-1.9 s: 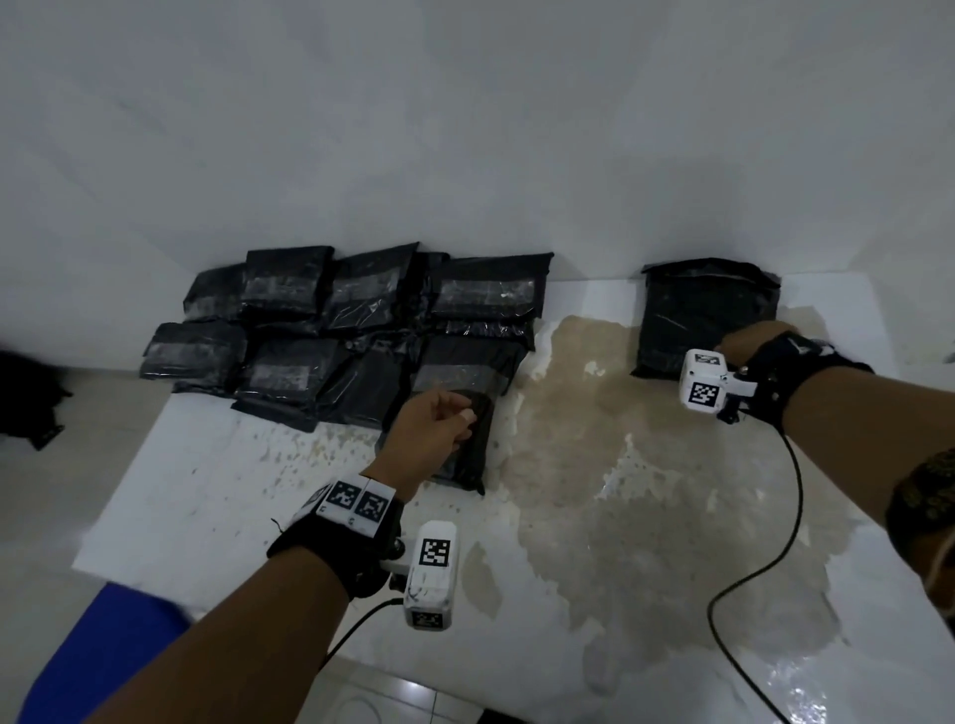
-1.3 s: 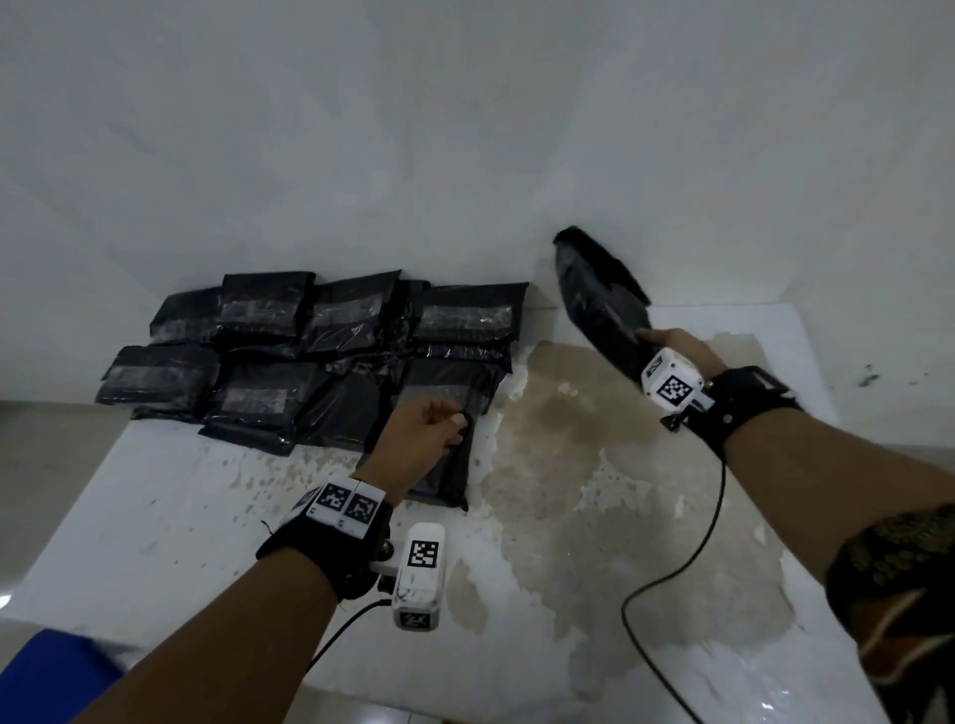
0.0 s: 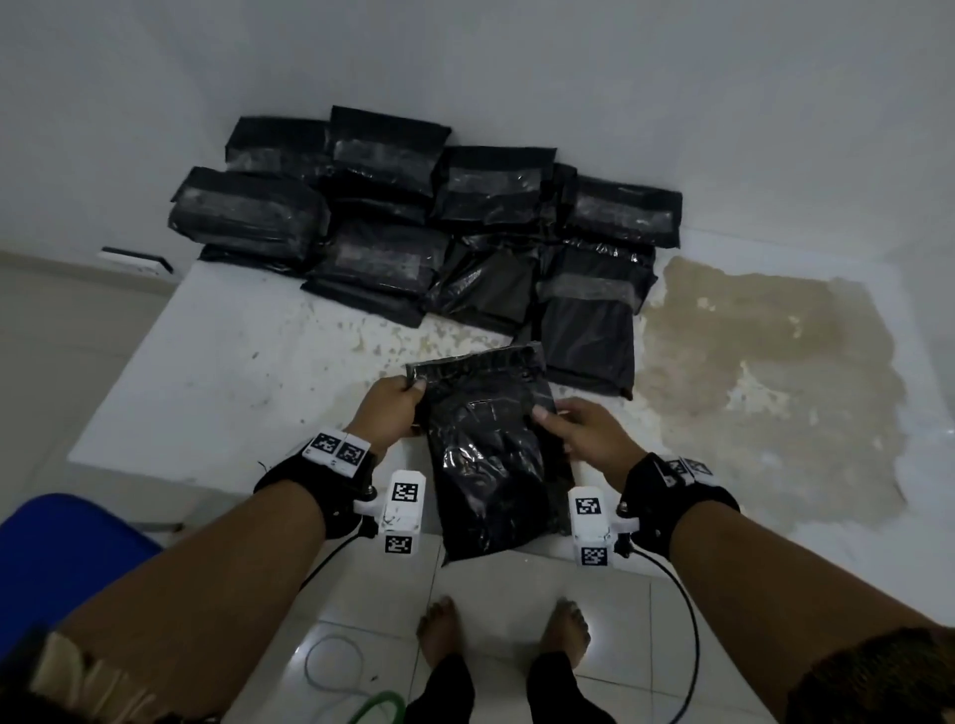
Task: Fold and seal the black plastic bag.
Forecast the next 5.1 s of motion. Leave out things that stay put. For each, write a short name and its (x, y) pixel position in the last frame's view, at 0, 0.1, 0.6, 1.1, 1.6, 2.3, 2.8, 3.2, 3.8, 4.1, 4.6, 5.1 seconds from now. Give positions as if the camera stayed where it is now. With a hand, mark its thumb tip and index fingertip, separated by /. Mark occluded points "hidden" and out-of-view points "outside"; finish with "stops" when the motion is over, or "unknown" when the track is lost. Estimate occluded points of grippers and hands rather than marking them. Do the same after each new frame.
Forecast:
black plastic bag: (489, 451) (495, 452) (517, 441) (564, 435) (563, 422) (502, 349) (539, 347) (545, 356) (532, 389) (528, 405) (509, 421) (516, 430)
left hand: (420, 383)/(431, 399) (429, 376)/(438, 395) (446, 333)/(445, 376) (536, 371)/(528, 374) (518, 343)/(512, 351) (467, 248)/(467, 277) (492, 213)/(487, 241) (512, 288)/(513, 290) (498, 284)/(500, 286) (481, 308)/(493, 310) (459, 313)/(469, 337) (466, 326)/(482, 336)
right hand: (531, 412)/(540, 427) (542, 389)/(544, 397) (576, 376)/(561, 400) (602, 365)/(591, 376) (591, 345)/(592, 336) (567, 264)/(558, 285) (592, 259)/(573, 276) (598, 276)/(582, 283) (593, 296)/(568, 310) (586, 312)/(562, 322) (560, 338)/(547, 350) (574, 352)/(565, 373)

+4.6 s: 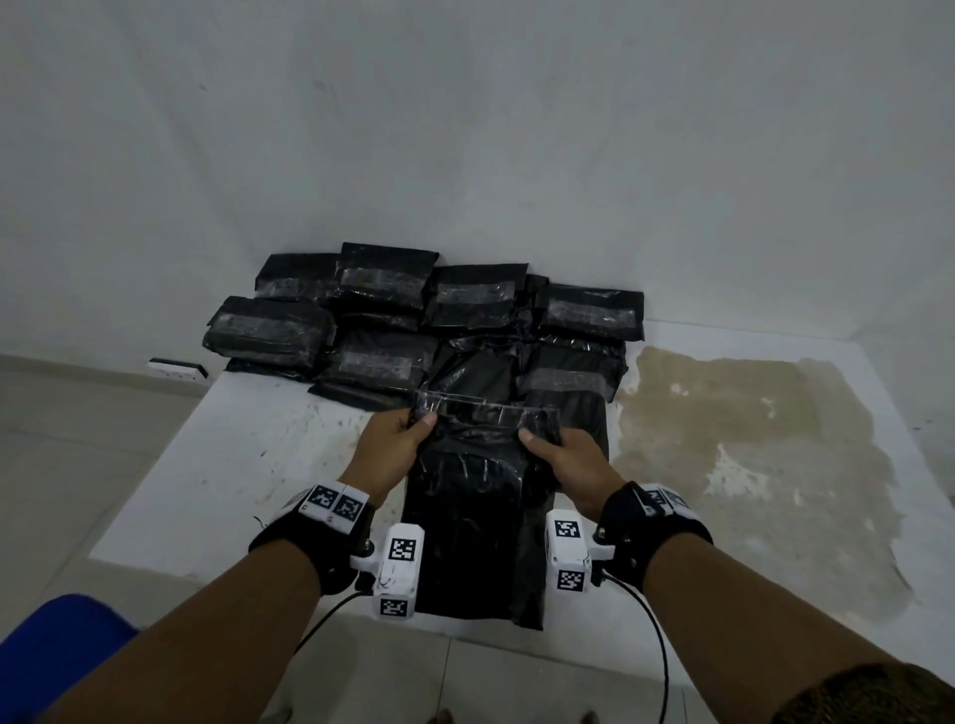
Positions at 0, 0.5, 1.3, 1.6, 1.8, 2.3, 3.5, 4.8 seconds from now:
black plastic bag: (479, 509) (487, 518) (481, 546) (480, 555) (476, 559) (471, 571) (467, 568) (482, 560)
left hand: (431, 411)/(441, 432) (438, 422)/(453, 430) (444, 474)/(449, 469) (437, 492)/(443, 476) (431, 488)/(436, 479) (414, 515)/(430, 502) (431, 542)/(441, 519) (448, 540)/(446, 510)
right hand: (524, 430)/(514, 441) (539, 441)/(534, 461) (520, 492)/(519, 490) (523, 498)/(517, 478) (523, 495)/(516, 480) (545, 516)/(518, 515) (484, 510)/(545, 486) (510, 530)/(507, 510)

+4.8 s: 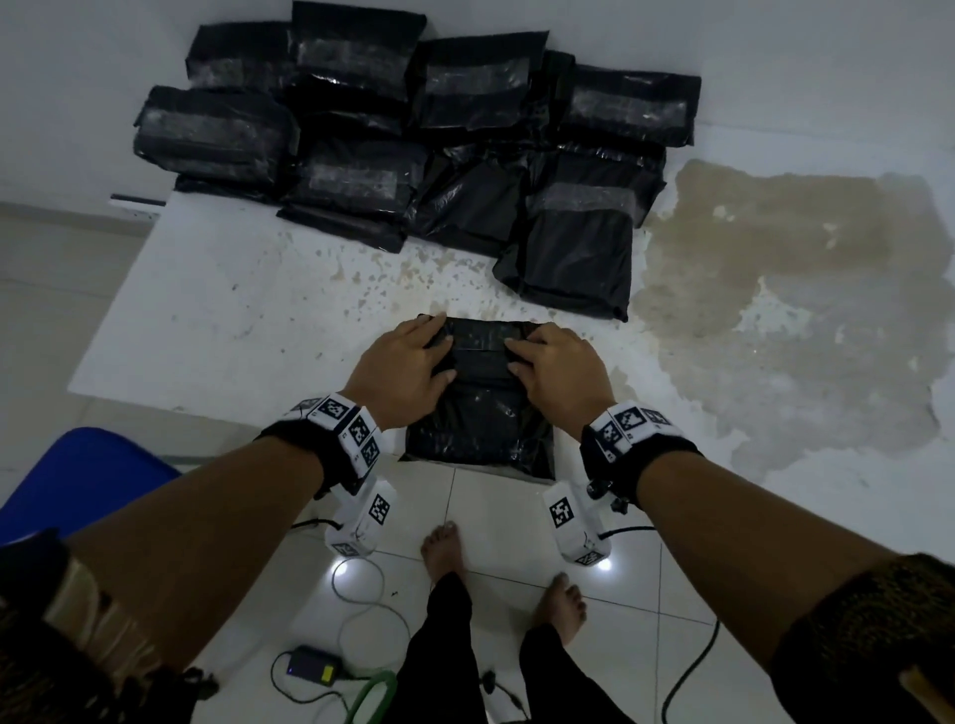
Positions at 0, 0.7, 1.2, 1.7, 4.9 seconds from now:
black plastic bag: (482, 396) (484, 395) (486, 393) (544, 386) (551, 383)
left hand: (444, 376)/(442, 346) (455, 387)/(446, 341) (489, 420)/(473, 342) (552, 426)/(532, 336) (542, 413)/(523, 385)
right hand: (512, 366)/(510, 346) (527, 325)/(552, 329) (527, 354)/(573, 329) (723, 388)/(742, 382) outside

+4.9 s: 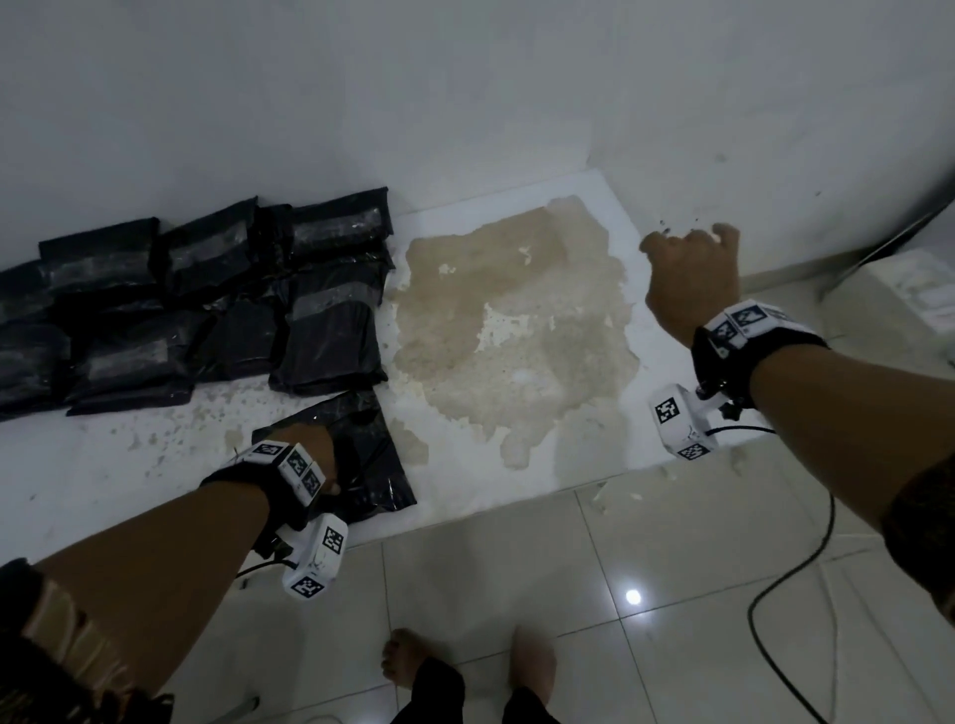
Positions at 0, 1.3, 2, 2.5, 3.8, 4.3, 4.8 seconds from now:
strip of clear tape: hidden (297, 304) (315, 260) (313, 255) (294, 439) (290, 458) (290, 408)
left hand: (333, 485)/(311, 468) (296, 333)/(292, 327) (280, 298)/(282, 300) (237, 273)/(235, 272) (229, 452)/(235, 453) (220, 482)/(227, 494) (240, 434)/(239, 432)
right hand: (675, 276)/(658, 254) (287, 238)/(247, 181) (383, 193)/(358, 120) (383, 221)/(394, 180) (349, 412)/(353, 419) (350, 425)/(356, 438) (338, 365)/(348, 382)

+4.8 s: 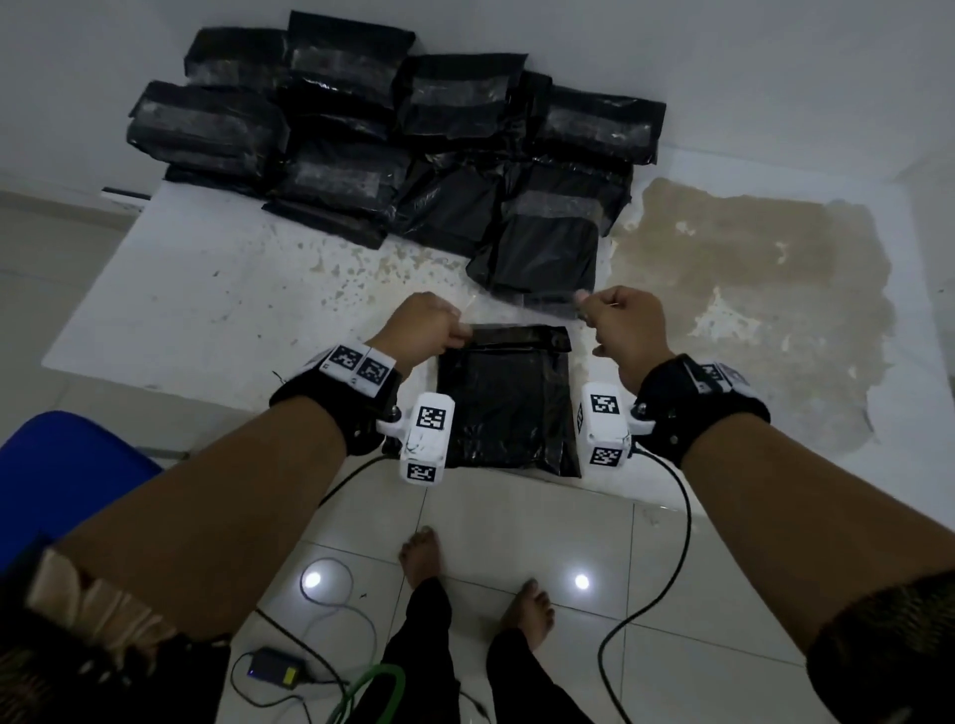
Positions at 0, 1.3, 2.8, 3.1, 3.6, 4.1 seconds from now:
black plastic bag: (507, 399) (497, 396) (509, 400) (507, 401) (510, 401) (552, 290)
strip of clear tape: (518, 313) (491, 351) (512, 354) (511, 355) (512, 357) (559, 235)
left hand: (459, 316)/(464, 315) (432, 347)/(422, 375) (462, 358)/(444, 386) (462, 358)/(444, 386) (463, 357)/(446, 389) (505, 232)/(489, 270)
right hand: (582, 292)/(587, 315) (550, 342)/(567, 363) (591, 348)/(592, 385) (577, 366)/(582, 390) (571, 371)/(579, 392) (579, 324)/(578, 321)

